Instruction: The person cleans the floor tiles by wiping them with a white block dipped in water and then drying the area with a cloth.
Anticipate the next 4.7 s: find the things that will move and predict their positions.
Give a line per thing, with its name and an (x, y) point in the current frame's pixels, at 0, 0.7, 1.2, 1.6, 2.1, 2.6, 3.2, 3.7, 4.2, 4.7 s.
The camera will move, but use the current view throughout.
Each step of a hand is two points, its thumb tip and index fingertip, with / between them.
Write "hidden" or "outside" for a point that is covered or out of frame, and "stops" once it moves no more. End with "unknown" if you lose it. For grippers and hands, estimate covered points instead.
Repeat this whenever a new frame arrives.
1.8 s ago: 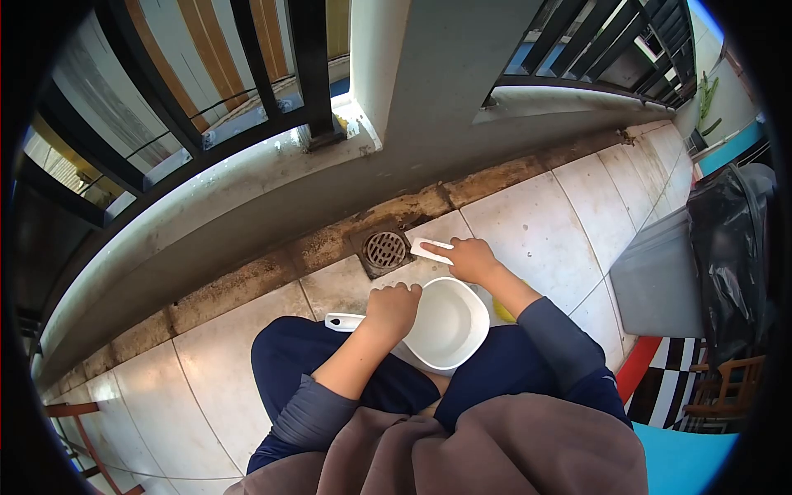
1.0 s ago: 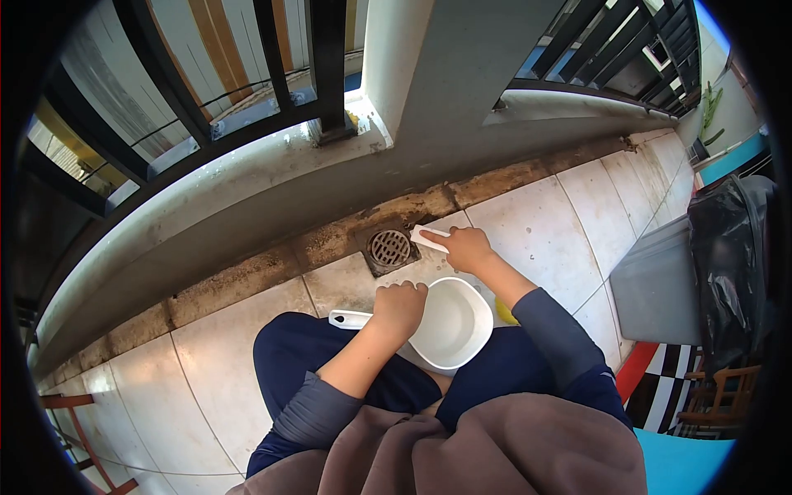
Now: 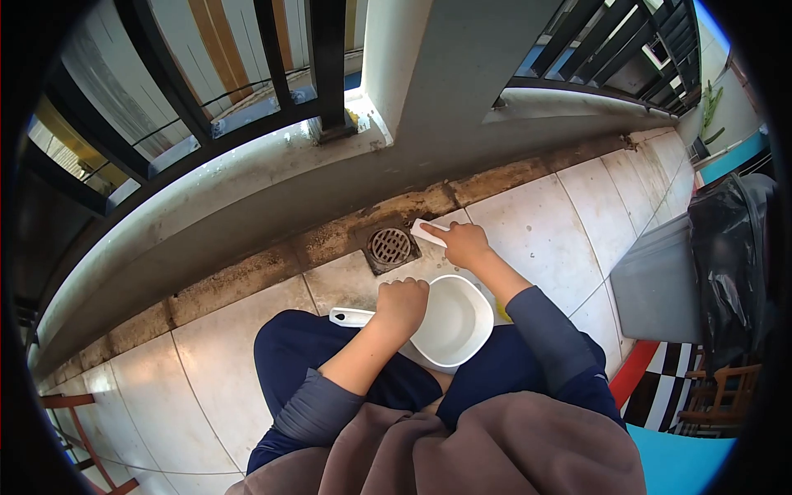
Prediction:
long white sponge block: (429, 233) (471, 243) (479, 249) (479, 250) (447, 223) (432, 233) (457, 212) (441, 216) (430, 232) (445, 218)
right hand: (452, 246)/(424, 226) (473, 243)/(463, 242) (490, 243)/(471, 251) (478, 251)/(474, 241) (451, 235)/(450, 213) (440, 240)/(435, 221) (458, 218)/(457, 203) (445, 222)/(445, 206) (438, 243)/(434, 223) (450, 226)/(449, 208)

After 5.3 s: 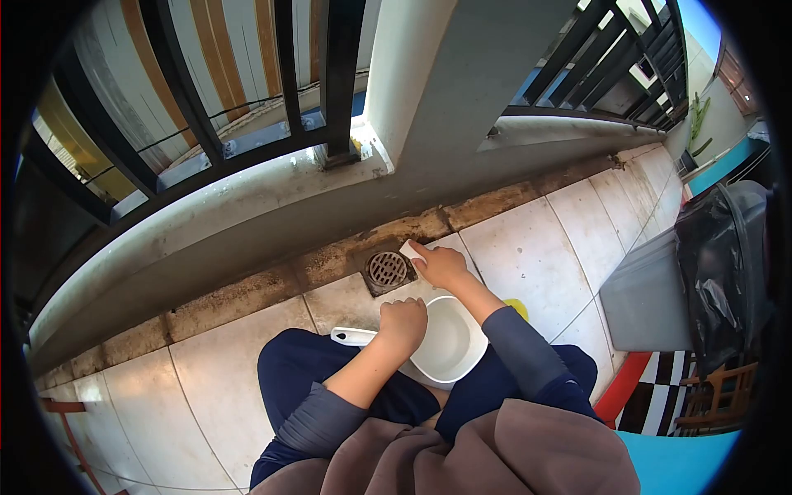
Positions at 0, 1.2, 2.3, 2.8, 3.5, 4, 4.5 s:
long white sponge block: (412, 252) (418, 260) (414, 256) (435, 245) (449, 246) (434, 263) (458, 248)
right hand: (418, 261)/(415, 242) (424, 270)/(416, 251) (420, 265)/(415, 246) (439, 254)/(437, 236) (453, 256)/(452, 236) (441, 274)/(436, 254) (459, 257)/(459, 238)

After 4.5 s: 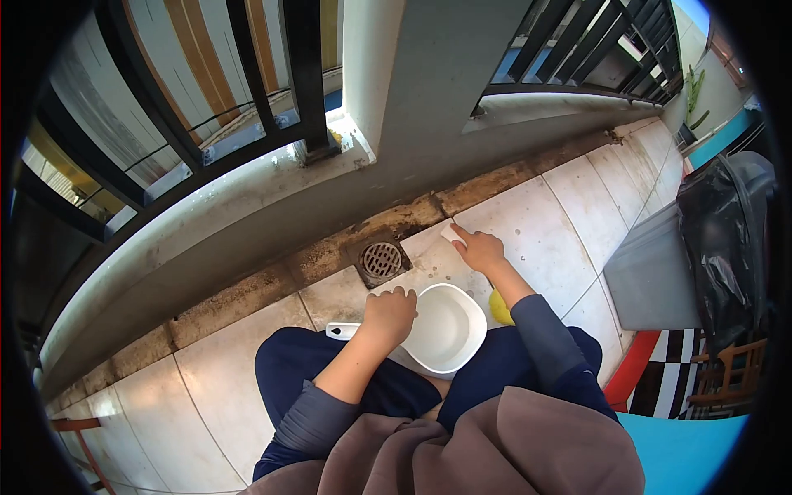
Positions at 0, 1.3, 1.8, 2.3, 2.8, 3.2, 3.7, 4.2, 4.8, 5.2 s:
long white sponge block: (452, 234) (635, 473) (611, 469) (605, 485) (608, 493) outside outside outside outside outside
left hand: (410, 310)/(406, 296) (626, 488)/(635, 457) (601, 480)/(609, 460) (603, 494)/(605, 474) outside/(610, 483) outside/(604, 494) outside/(585, 490) outside outside outside
right hand: (453, 243)/(452, 223) outside outside outside outside outside outside unknown

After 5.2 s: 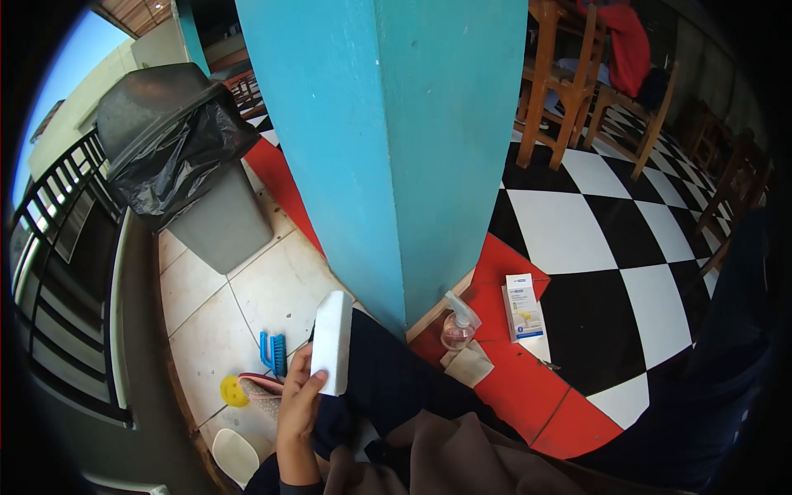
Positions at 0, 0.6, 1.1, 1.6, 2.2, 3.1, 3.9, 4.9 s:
long white sponge block: (332, 342) (315, 340) (294, 331) (184, 381) (200, 490) (200, 489) (221, 427) (208, 425)
dirty gray worn sponge: hidden (532, 284) (545, 275) (164, 374) outside (147, 423) (251, 456) (260, 460)
thin white wiping cloth: (540, 349) (540, 349) (540, 349) (540, 349) (540, 349) (540, 349) (540, 349) (509, 328)
left hand: (325, 373)/(320, 345) (314, 368)/(307, 340) (289, 361)/(282, 336) (192, 403)/(180, 382) outside (210, 492)/(205, 494) (235, 458)/(238, 435) (234, 465)/(222, 435)
right hand: outside/(417, 490) (522, 289)/(529, 267) (537, 269)/(540, 259) (168, 396)/(137, 367) outside (154, 428)/(141, 419) (278, 470)/(242, 448) (495, 329)/(494, 314)

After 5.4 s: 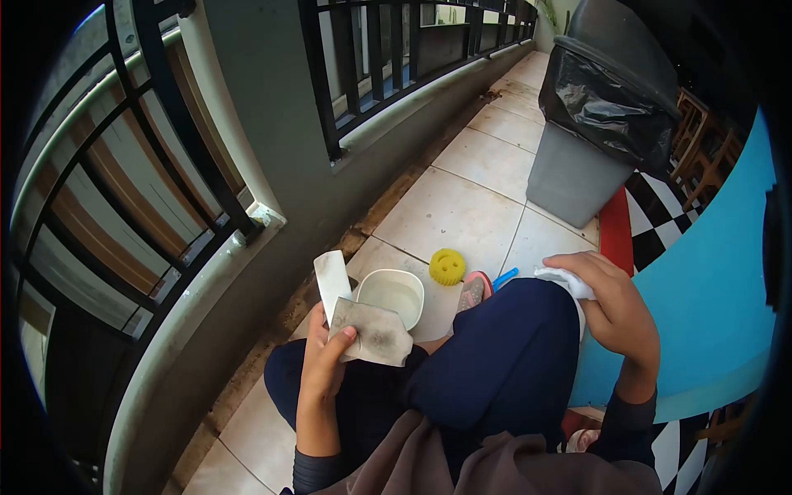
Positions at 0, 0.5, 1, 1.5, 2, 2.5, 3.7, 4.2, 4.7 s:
long white sponge block: (332, 285) (295, 294) (315, 283) (316, 284) (323, 285) (343, 264) (358, 274) stops
dirty gray worn sponge: (371, 333) (332, 322) (348, 312) (349, 312) (354, 312) (369, 290) (377, 302) stops
thin white wiping cloth: (564, 282) (376, 309) (372, 279) (375, 263) (377, 246) (380, 231) (373, 252) (374, 242) (366, 238)
left hand: (352, 330)/(341, 298) (315, 320)/(304, 305) (334, 308)/(321, 295) (334, 309)/(321, 295) (339, 305)/(330, 297) (348, 279)/(341, 284) (361, 291)/(356, 294) stops
right hand: (579, 295)/(555, 265) (394, 309)/(380, 311) (367, 290)/(368, 284) (362, 288)/(379, 301) (366, 296)/(380, 304) (387, 232)/(381, 226) (387, 268)/(377, 254) (383, 265)/(376, 247) (374, 256)/(371, 241)

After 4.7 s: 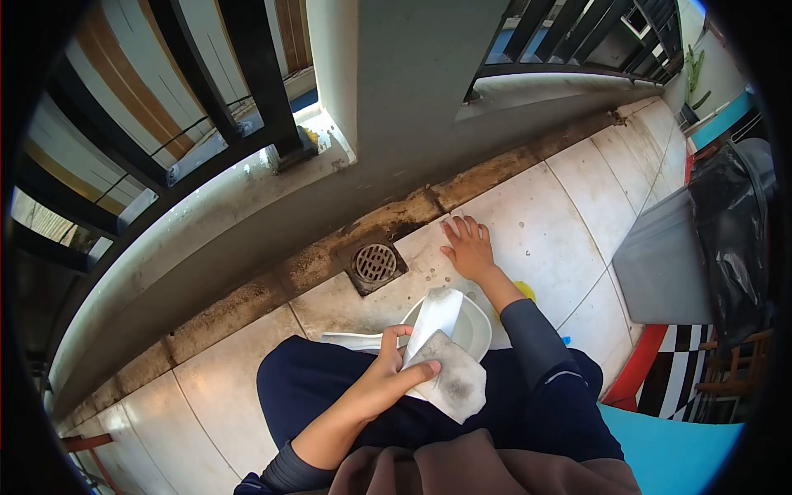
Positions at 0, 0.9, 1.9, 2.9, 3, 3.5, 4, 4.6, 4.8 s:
thin white wiping cloth: (448, 224) (459, 236) hidden (458, 240) (449, 224) (440, 223) (427, 231) (417, 243) (426, 236)
right hand: (444, 248)/(448, 224) (450, 266)/(455, 237) unknown

